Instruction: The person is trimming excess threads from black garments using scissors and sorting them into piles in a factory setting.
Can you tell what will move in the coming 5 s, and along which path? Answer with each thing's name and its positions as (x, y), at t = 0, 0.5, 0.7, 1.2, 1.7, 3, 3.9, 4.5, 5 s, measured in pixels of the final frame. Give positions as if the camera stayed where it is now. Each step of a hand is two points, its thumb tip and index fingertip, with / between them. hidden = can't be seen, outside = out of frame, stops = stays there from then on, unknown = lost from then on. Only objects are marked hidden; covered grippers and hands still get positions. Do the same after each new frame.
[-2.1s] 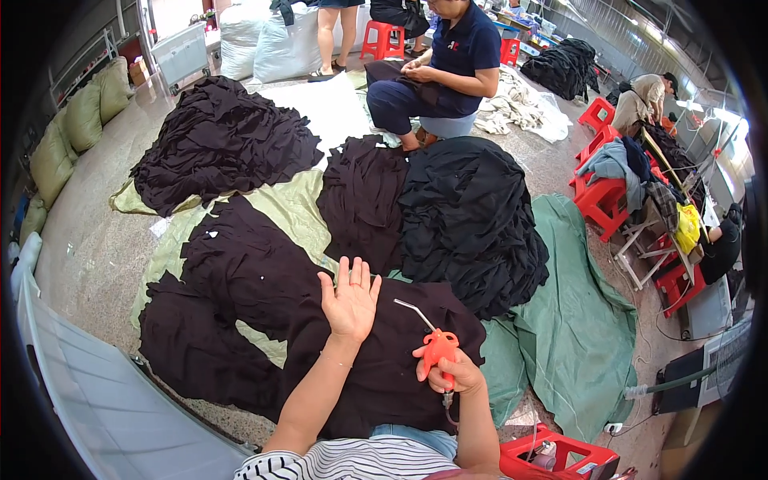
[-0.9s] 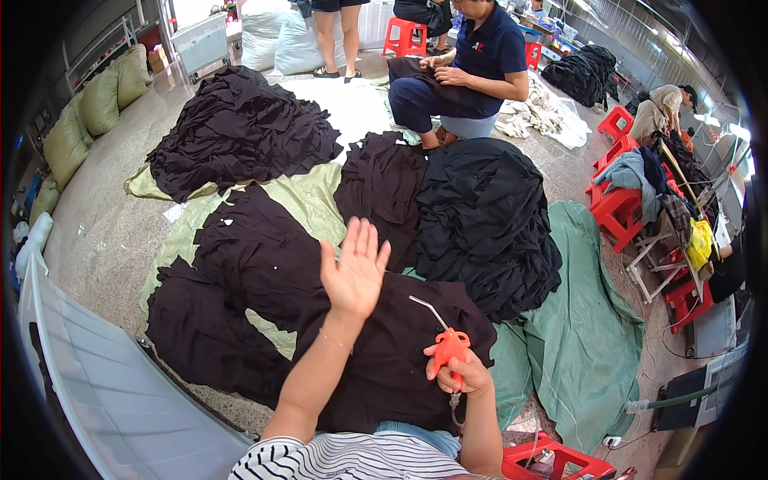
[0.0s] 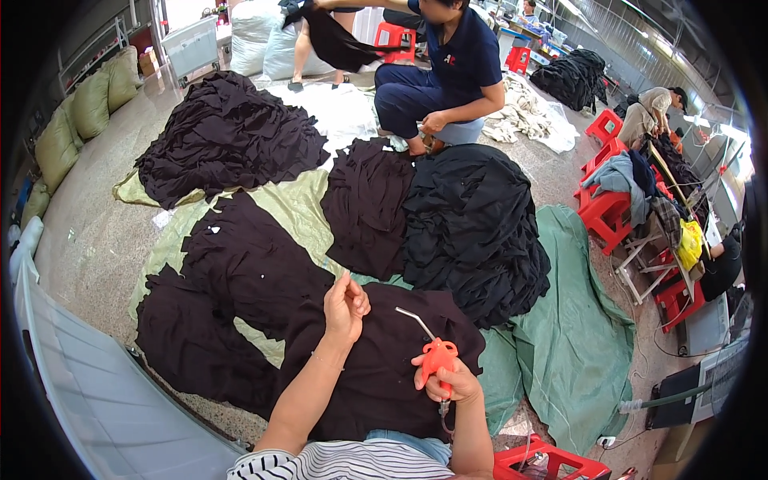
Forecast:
orange air blow gun: (438, 356) (441, 355) (439, 355) (440, 355) (438, 357) (437, 355) (434, 352) (434, 350) (479, 356)
left hand: (344, 271)/(353, 292) (352, 272)/(361, 289) (350, 273)/(359, 289) (352, 272)/(360, 289) (352, 276)/(361, 292) (336, 260)/(353, 262) (400, 87)/(406, 28) (353, 278)/(353, 249) (339, 340)/(344, 331)
right hand: (442, 369)/(415, 359) (446, 367)/(418, 358) (444, 369)/(416, 358) (444, 368)/(417, 358) (444, 370)/(416, 362) (438, 369)/(412, 358) (436, 366)/(410, 356) (436, 361)/(410, 349) (476, 365)/(458, 351)

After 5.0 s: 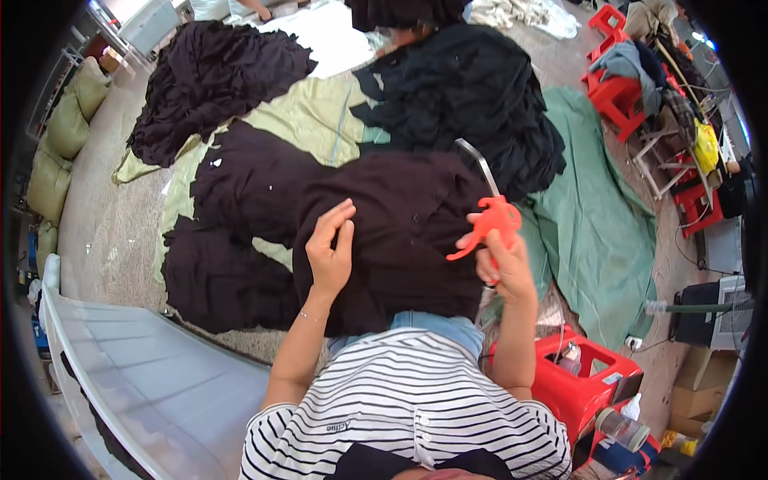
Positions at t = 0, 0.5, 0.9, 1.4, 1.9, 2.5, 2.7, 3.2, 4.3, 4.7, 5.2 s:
orange air blow gun: (496, 220) (480, 299) (460, 287) (468, 271) (475, 266) (493, 270) (489, 284) (465, 314) (488, 317) (501, 308) (541, 290)
dark maroon garment: (390, 238) (401, 241) (402, 236) (400, 240) (400, 236) (399, 233) (403, 241) (404, 249) (408, 251) (407, 247) (427, 243)
left hand: (349, 221)/(352, 211) (414, 233)/(421, 223) (408, 225)/(411, 222) (440, 210)/(444, 201) (430, 208)/(430, 202) (425, 194)/(431, 192) (422, 223)/(433, 220) (425, 240)/(413, 238) (445, 238)/(440, 245) (446, 226)/(442, 228) (485, 173)/(479, 171)
right hand: (494, 228)/(474, 217) (471, 315)/(485, 297) (455, 304)/(469, 296) (456, 284)/(469, 267) (467, 280)/(481, 266) (482, 283)/(495, 272) (479, 296)/(492, 283) (458, 329)/(474, 317) (481, 330)/(496, 322) (492, 319)/(506, 309) (529, 297)/(540, 290)

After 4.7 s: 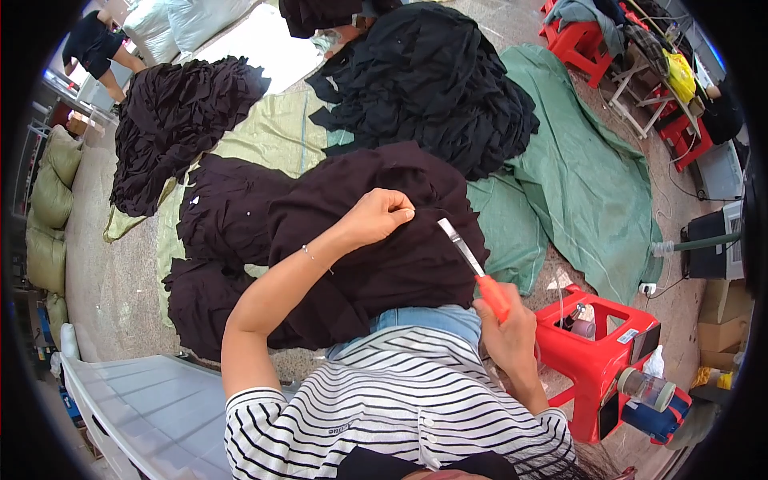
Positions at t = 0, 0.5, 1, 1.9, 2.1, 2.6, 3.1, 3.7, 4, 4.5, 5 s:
orange air blow gun: (487, 288) (529, 259) (535, 255) (558, 229) (563, 215) (529, 183) (513, 219) (507, 226) (508, 220) (468, 190) (532, 116)
dark maroon garment: (378, 244) (392, 237) (383, 242) (366, 219) (236, 180) (90, 334) (221, 307) stops
dark maroon garment: hidden hidden hidden hidden (381, 245) (381, 245) (381, 245) (391, 242) (388, 241) (390, 236) (398, 194)
left hand: (413, 212)/(410, 216) (438, 149)/(432, 149) (422, 170)/(419, 170) (418, 142)/(416, 133) (168, 153)/(168, 137) unknown
right hand: (479, 302)/(493, 288) (517, 270)/(529, 260) (522, 262)/(533, 249) (543, 232)/(557, 215) (546, 220)/(561, 205) (515, 188)/(531, 168) (500, 227)/(512, 219) (496, 233)/(508, 217) (496, 224)/(508, 211) (458, 208)/(468, 171) (515, 124)/(531, 99)

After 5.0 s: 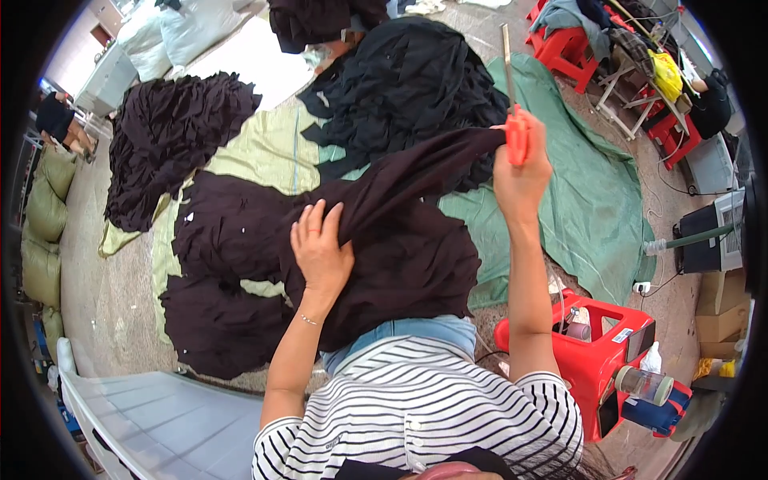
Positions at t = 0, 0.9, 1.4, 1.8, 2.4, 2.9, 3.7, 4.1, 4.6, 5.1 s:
orange air blow gun: (516, 130) (448, 158) (449, 290) (434, 289) (432, 278) (437, 275) (446, 269) (452, 269) (481, 275) (442, 307)
dark maroon garment: (390, 210) (379, 269) (383, 279) (380, 283) (376, 278) (378, 278) (376, 276) (374, 278) (382, 281) (369, 284)
left hand: (345, 239)/(338, 206) (307, 250)/(290, 221) (371, 248)/(376, 231) (362, 237)/(361, 232) (358, 229)/(355, 227) (382, 219)/(382, 208) (378, 208)/(378, 206) (387, 219)/(386, 217) (389, 190)/(385, 185) (372, 253)/(367, 247)
right hand: (500, 138)/(514, 113) (447, 173)/(453, 145) (439, 306)/(450, 281) (429, 303)/(445, 291) (425, 291)/(442, 283) unknown

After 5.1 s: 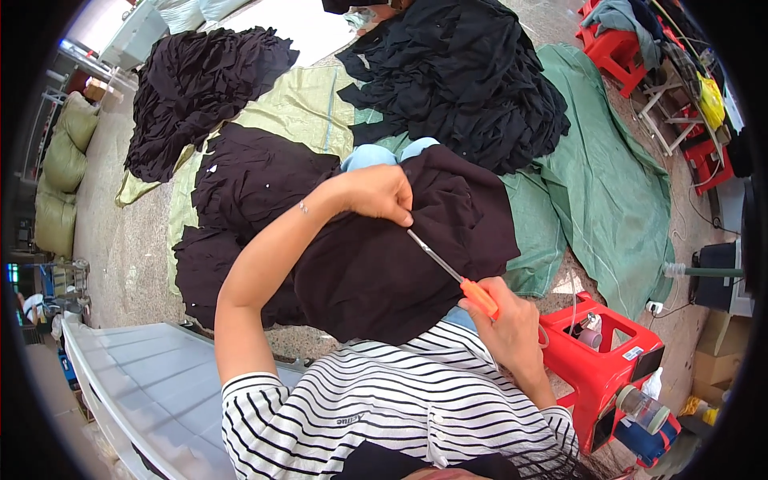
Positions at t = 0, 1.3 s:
orange air blow gun: (474, 293) (507, 292)
left hand: (407, 224)/(402, 217) (422, 194)/(421, 197)
right hand: (464, 301)/(483, 292) (497, 299)/(513, 292)

